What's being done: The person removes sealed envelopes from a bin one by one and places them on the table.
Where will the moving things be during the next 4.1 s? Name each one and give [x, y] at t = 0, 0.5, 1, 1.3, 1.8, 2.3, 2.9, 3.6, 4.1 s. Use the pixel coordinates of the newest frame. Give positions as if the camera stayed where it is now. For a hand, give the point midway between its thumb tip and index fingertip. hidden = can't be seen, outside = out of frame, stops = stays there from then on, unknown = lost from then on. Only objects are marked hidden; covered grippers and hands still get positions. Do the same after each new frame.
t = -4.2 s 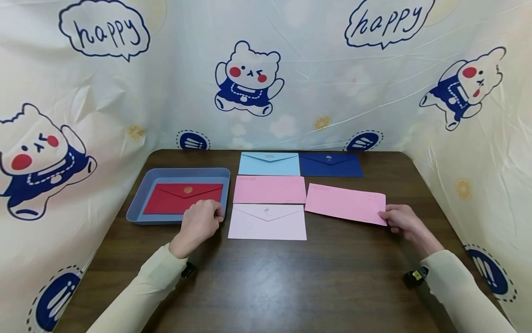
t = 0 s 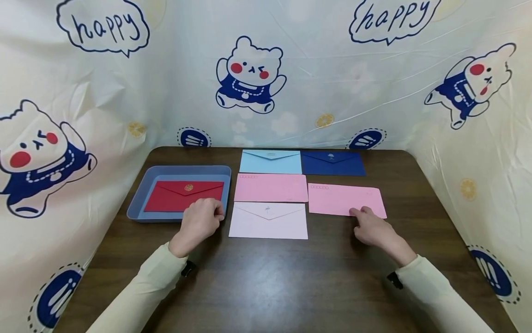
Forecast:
right hand: [347, 221] [347, 218] [346, 216] [346, 215] [345, 213] [345, 211] stops

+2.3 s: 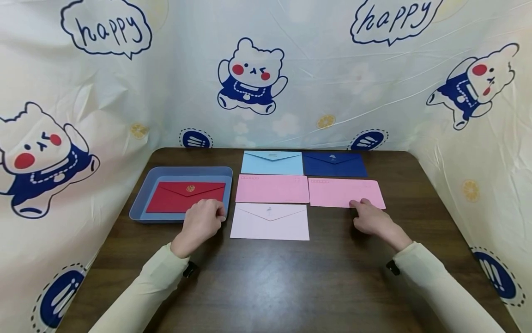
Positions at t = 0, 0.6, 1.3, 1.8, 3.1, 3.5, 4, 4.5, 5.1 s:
left hand: [216, 222] [216, 222] [216, 222] [216, 222] [184, 184] [166, 173] [156, 175] [155, 179] [156, 181]
right hand: [347, 212] [347, 210] [346, 209] [346, 209] [298, 163] [259, 156] [229, 153] [203, 174] [197, 197]

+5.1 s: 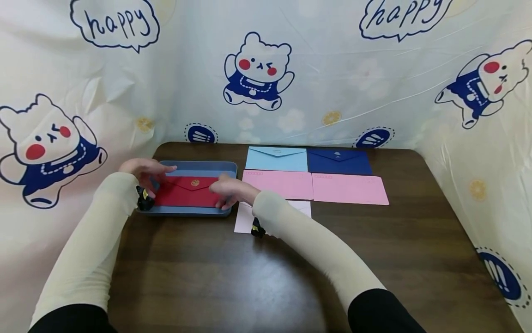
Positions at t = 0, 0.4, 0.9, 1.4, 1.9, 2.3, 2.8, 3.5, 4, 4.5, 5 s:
red envelope with gold seal: [190, 191] [190, 191] [190, 191] [190, 189] [188, 190] [188, 189] [188, 189] [197, 188] [201, 188] [206, 189] [205, 187]
left hand: [162, 175] [160, 174] [160, 175] [161, 176] [159, 179] [159, 180] [156, 181] [160, 174] [178, 174] [200, 192] [215, 209]
right hand: [202, 191] [204, 193] [205, 191] [213, 179] [209, 184] [209, 184] [211, 184] [219, 182] [224, 182] [226, 183] [229, 183]

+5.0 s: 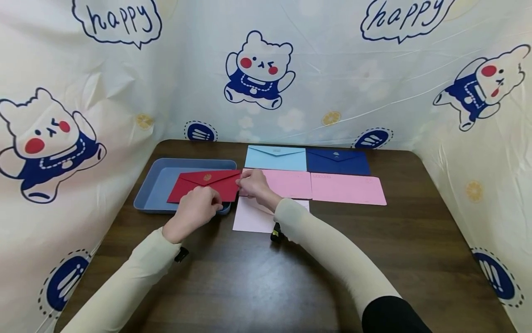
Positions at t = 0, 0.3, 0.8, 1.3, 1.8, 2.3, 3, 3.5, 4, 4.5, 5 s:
red envelope with gold seal: [205, 185] [208, 185] [212, 186] [217, 185] [222, 185] [227, 186] [238, 187] [242, 189] [245, 189] [248, 190] [253, 191]
right hand: [229, 181] [233, 181] [237, 182] [243, 182] [249, 182] [254, 183] [263, 185] [267, 188] [272, 188] [275, 188] [280, 190]

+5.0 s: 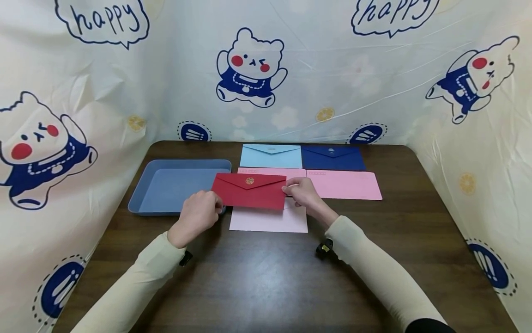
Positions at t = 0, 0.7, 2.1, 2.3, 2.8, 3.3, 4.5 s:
red envelope with gold seal: [249, 191] [258, 191] [277, 200] [282, 203] [290, 208] [299, 214] [316, 218]
right hand: [275, 188] [286, 190] [307, 197] [311, 200] [319, 205] [328, 211] [344, 215]

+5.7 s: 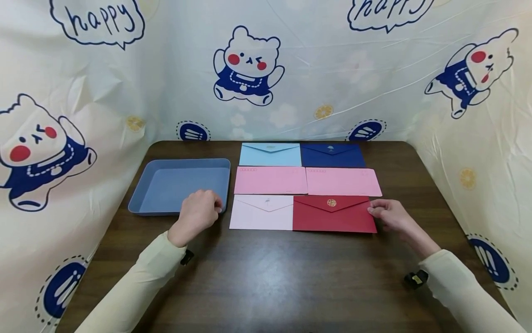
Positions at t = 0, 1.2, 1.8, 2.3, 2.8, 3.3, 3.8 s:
red envelope with gold seal: [333, 214] [346, 214] [347, 214] [346, 214] [345, 214] [345, 213] hidden
right hand: [361, 209] [374, 211] stops

